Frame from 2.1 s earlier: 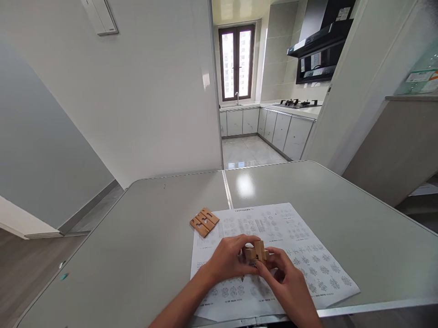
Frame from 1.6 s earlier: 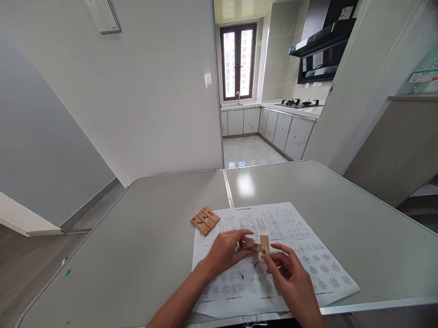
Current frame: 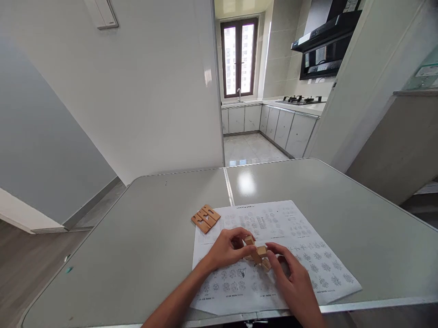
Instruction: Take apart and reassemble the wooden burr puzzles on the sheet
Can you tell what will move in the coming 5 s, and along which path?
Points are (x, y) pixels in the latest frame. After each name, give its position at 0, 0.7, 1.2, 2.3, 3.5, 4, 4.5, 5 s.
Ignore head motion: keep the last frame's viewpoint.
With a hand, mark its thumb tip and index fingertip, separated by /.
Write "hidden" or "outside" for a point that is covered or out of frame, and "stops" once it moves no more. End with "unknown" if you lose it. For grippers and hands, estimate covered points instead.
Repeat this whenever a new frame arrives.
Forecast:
light wooden burr puzzle: (257, 253) (260, 255) (266, 253) (268, 252) (265, 250) stops
left hand: (257, 248)/(254, 244) (265, 266)/(262, 252) (267, 275)/(268, 262) (267, 278)/(268, 262) (270, 274)/(267, 257) (269, 271)/(264, 255) (269, 270)/(261, 254) (265, 271)/(261, 248)
right hand: (270, 252)/(266, 248) (268, 252)/(267, 257) (276, 248)/(276, 254) (284, 246)/(281, 253) (275, 251)/(270, 245) (271, 254)/(267, 244) (273, 255)/(272, 244) (271, 252)/(272, 245)

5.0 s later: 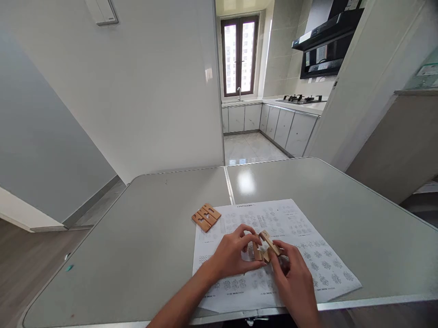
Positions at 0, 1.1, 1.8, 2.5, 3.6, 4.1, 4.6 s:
light wooden burr puzzle: (264, 247) (263, 245) (261, 246) (259, 245) (258, 246) (254, 248) (236, 230)
left hand: (266, 269)/(261, 246) (263, 265)/(262, 242) (266, 270)/(264, 236) (265, 268)/(263, 235) (265, 265)/(263, 236) (267, 266)/(264, 237) (247, 238)/(238, 219)
right hand: (272, 251)/(273, 244) (276, 251)/(273, 235) (271, 250)/(274, 238) (265, 253)/(266, 247) (264, 252)/(268, 249) (264, 254)/(262, 252) (264, 253)/(266, 248)

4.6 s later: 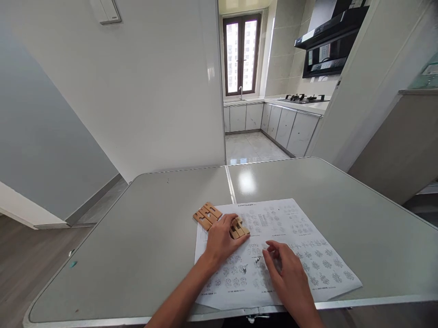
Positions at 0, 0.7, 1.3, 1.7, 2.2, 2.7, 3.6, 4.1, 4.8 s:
light wooden burr puzzle: (237, 229) (229, 222) (225, 221) stops
left hand: (248, 237)/(239, 218) (236, 224)/(235, 215) (251, 246)/(255, 246) (252, 246)/(255, 247) (252, 246)/(255, 247) (252, 246)/(255, 247) (251, 245)/(255, 247) (251, 245)/(254, 246) (226, 216)/(228, 215)

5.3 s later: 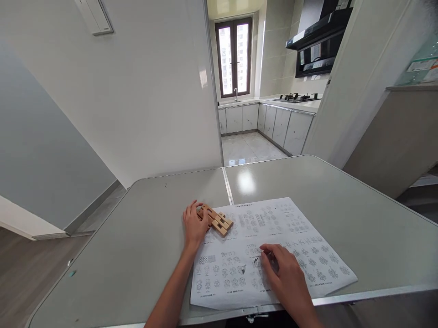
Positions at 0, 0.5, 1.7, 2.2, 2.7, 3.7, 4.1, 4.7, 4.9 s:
brown slotted wooden slat: (209, 210) (213, 212) (232, 253) (255, 255) (257, 251) (258, 247) (269, 249) (269, 256) (270, 255)
brown notched wooden slat: (207, 215) hidden (227, 264) (246, 263) (245, 259) (245, 259) (247, 247) (254, 244) (253, 246)
brown C-notched wooden slat: (201, 217) hidden (222, 275) (243, 278) (240, 269) (237, 273) (252, 268) (254, 271) (248, 269)
left hand: (203, 209)/(203, 205) (208, 211)/(213, 207) (220, 253)/(226, 247) (239, 249)/(250, 248) (245, 289)/(236, 247) (240, 295)/(233, 250) (254, 281)/(248, 239) (264, 276)/(263, 250) (248, 261)/(254, 253)
right hand: (264, 254)/(261, 251) (264, 254)/(261, 251) (263, 254)/(259, 252) (263, 253)/(259, 251) (261, 255)/(258, 250) (262, 255)/(256, 254) (269, 256)/(261, 255) (264, 261)/(254, 261) (262, 264)/(253, 265)

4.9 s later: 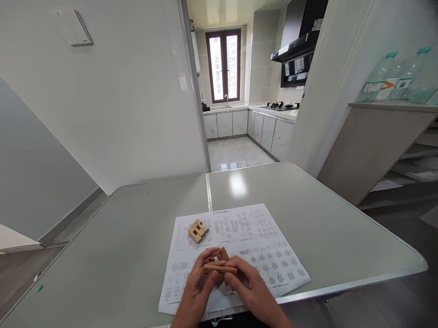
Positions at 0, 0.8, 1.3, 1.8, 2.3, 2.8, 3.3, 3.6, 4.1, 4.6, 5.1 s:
brown slotted wooden slat: (220, 268) (204, 260) (208, 264) (210, 265) (214, 258) (215, 257) (218, 259) (221, 262) (225, 266) (227, 266) (222, 258)
brown notched wooden slat: (223, 256) (229, 256) (225, 258) (225, 259) (225, 265) stops
brown C-notched wooden slat: (222, 279) (222, 279) (222, 279) (222, 279) (222, 279) (211, 267) (210, 268) (211, 269) (207, 270) (206, 271) (206, 266)
left hand: (216, 271)/(224, 262) (207, 263)/(209, 261) (215, 267)/(215, 260) (217, 269)/(219, 252) (216, 267)/(219, 251) (217, 269)/(219, 246) (220, 271)/(223, 249) (222, 273)/(223, 247) (225, 280)/(229, 252) (227, 281)/(232, 254) (220, 272)/(224, 248)
right hand: (226, 273)/(221, 275) (230, 268)/(227, 252) (229, 271)/(224, 268) (229, 270)/(229, 278) (228, 272)/(232, 283) (226, 271)/(231, 283) (228, 270)/(234, 283) (228, 269)/(234, 282) (228, 270)/(232, 280) stops

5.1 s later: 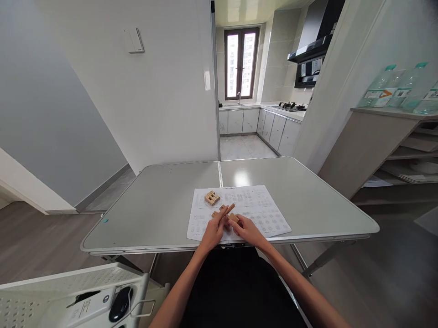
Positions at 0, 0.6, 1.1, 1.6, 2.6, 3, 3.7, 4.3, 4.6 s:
brown slotted wooden slat: (227, 211) (232, 215) (231, 215) (235, 212) (236, 212) (234, 213) (229, 216) (226, 220) (226, 220)
brown notched wooden slat: (231, 217) (227, 210) (227, 210) (231, 208) (232, 207) (230, 209) (232, 216) stops
brown C-notched wooden slat: (216, 215) (217, 217) (220, 219) (222, 218) (216, 217) (214, 209) (227, 208) (233, 199) (235, 202)
left hand: (225, 219)/(229, 206) (230, 222)/(236, 210) (229, 223)/(227, 211) (225, 223)/(225, 212) (216, 220)/(213, 222) (208, 212)/(212, 216) (220, 207)/(220, 209) (238, 196)/(234, 205) (240, 199)/(234, 208)

